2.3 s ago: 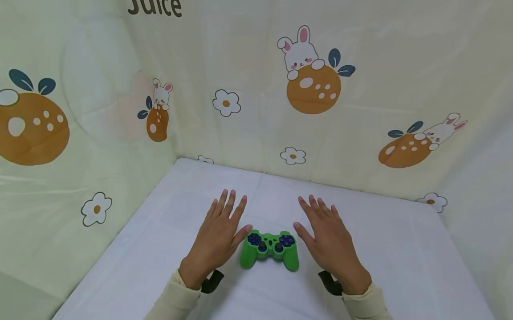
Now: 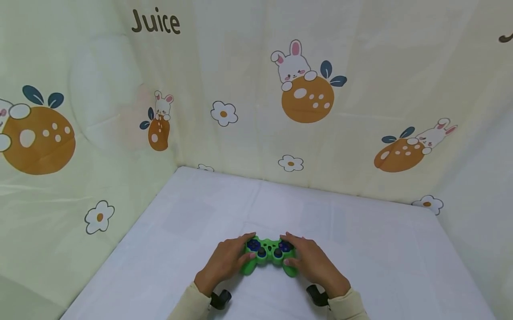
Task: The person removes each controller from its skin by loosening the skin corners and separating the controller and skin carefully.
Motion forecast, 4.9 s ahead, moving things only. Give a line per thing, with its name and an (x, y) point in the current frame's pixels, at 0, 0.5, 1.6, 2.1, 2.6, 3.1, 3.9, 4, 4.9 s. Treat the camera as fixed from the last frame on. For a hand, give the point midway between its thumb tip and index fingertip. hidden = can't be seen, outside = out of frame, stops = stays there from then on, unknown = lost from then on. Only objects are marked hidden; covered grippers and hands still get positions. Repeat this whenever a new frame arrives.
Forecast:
blue game controller: (269, 251) (270, 250) (266, 243) stops
right hand: (290, 247) (291, 244) (290, 240) (288, 239) (287, 235) (288, 236) (286, 239) stops

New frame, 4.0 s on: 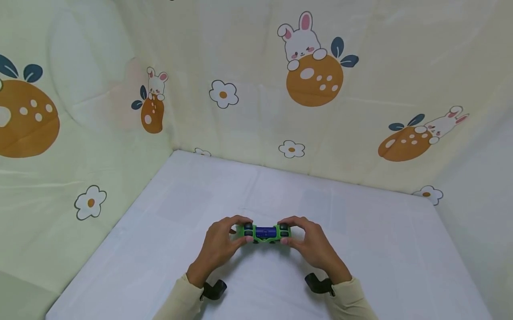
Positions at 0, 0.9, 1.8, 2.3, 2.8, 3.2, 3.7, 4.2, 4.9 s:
right hand: (287, 230) (284, 230) (282, 231) (287, 233) (287, 233) (286, 238) (294, 248) (299, 245) (278, 238)

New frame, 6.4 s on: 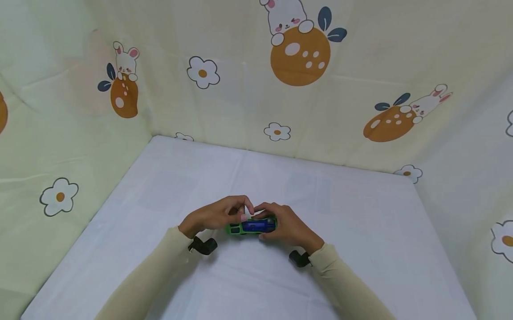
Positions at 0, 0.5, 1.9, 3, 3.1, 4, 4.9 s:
blue game controller: (253, 226) (253, 226) (253, 222) (250, 216) (251, 214) (251, 203) (250, 210)
green silicone controller skin: (250, 230) (249, 230) (249, 230) (248, 224) (248, 223) (251, 211) (250, 214)
left hand: (258, 215) (253, 216) (237, 227) (239, 213) (240, 213) (241, 201) (238, 202)
right hand: (264, 222) (264, 222) (267, 218) (266, 214) (266, 213) (278, 201) (277, 209)

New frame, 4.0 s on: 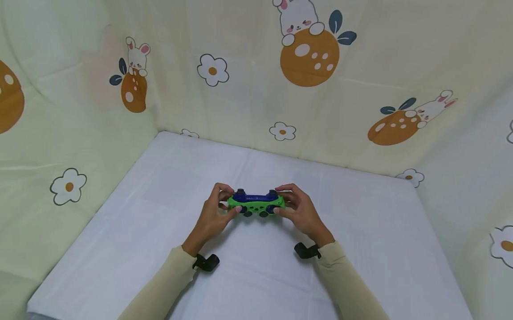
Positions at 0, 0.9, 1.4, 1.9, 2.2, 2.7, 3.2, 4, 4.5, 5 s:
left hand: (246, 199) (243, 199) (244, 199) (244, 200) (244, 200) (251, 196) (258, 195) (263, 201) (261, 203) (267, 203)
right hand: (282, 199) (281, 207) (280, 206) (281, 207) (283, 209) (277, 200) (264, 204) (262, 207) (266, 209) (269, 210)

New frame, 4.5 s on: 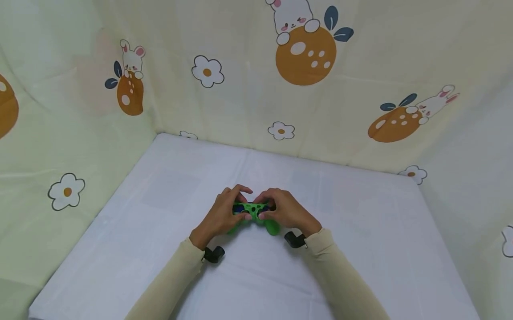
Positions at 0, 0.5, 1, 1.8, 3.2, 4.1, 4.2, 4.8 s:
left hand: (260, 203) (266, 204) (269, 203) (268, 205) (267, 200) (263, 196) (259, 196) (250, 200)

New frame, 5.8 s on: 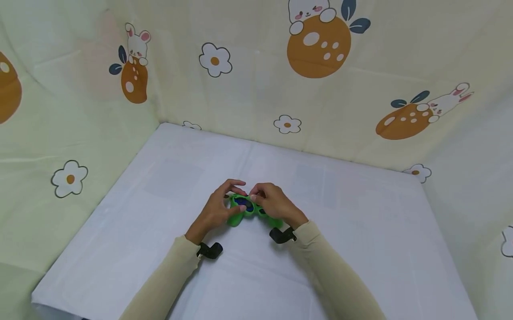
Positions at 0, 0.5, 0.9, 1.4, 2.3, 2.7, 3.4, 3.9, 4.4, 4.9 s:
green silicone controller skin: (253, 211) (254, 212) (252, 213) (244, 213) (243, 213) (251, 211) (256, 210) stops
right hand: (259, 197) (257, 199) (256, 202) (253, 208) (259, 212) (259, 217) (277, 204) (279, 205) (282, 208) (283, 210)

